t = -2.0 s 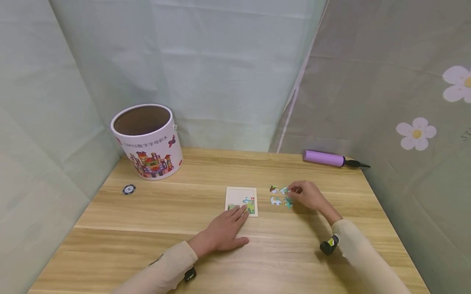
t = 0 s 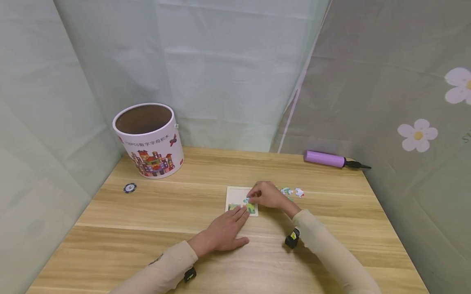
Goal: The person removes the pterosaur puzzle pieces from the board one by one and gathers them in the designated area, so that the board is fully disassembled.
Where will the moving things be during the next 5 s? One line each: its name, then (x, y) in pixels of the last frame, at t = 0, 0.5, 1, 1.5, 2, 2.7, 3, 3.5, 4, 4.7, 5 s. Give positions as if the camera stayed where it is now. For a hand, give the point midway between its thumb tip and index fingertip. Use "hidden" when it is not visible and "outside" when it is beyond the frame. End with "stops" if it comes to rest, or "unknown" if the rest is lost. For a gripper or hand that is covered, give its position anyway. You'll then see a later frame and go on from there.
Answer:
teal and white puzzle piece with a red spot: (249, 201) (250, 200) (250, 200) (258, 198) (278, 199) (301, 205) stops
right hand: (240, 200) (240, 200) (239, 198) (249, 194) (271, 194) (293, 201) (295, 201) (294, 202) (281, 197) (245, 195) (234, 198)

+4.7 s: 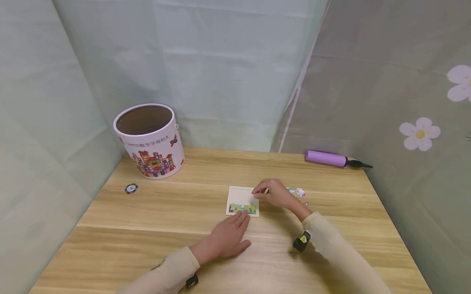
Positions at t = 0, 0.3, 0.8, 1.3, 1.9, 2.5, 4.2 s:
green corner puzzle piece with a dark patch: (233, 208) (233, 208) (233, 208) (233, 208) (233, 207) (241, 204) (277, 214)
right hand: (245, 195) (234, 198) (226, 203) (226, 206) (225, 204) (234, 197) (270, 211)

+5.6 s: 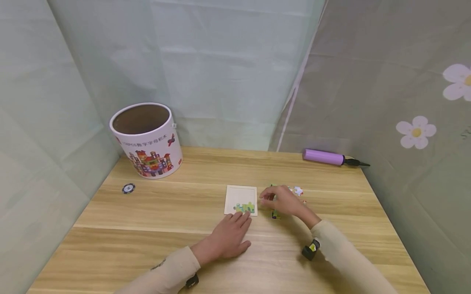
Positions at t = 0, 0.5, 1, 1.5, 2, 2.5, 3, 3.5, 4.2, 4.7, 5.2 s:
light green edge puzzle piece: (241, 207) (241, 207) (241, 207) (241, 209) (241, 209) (248, 204) (270, 205) (287, 210) (290, 217) stops
right hand: (252, 201) (236, 200) (229, 205) (229, 207) (229, 206) (239, 199) (260, 200) (278, 207) (281, 215) (280, 214) (265, 204)

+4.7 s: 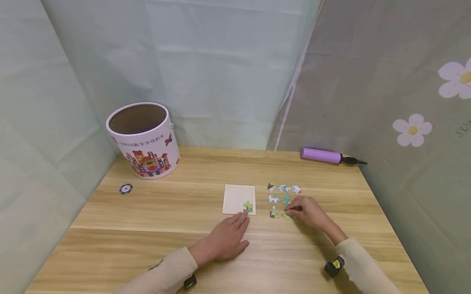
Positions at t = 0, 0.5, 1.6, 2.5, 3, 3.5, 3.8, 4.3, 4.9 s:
green and yellow corner puzzle piece: (248, 207) (248, 207) (248, 207) (249, 207) (253, 203) (278, 201) (291, 208) (303, 212) (303, 216)
right hand: (278, 213) (263, 203) (240, 203) (239, 205) (246, 198) (272, 197) (284, 201) (297, 207) (296, 212)

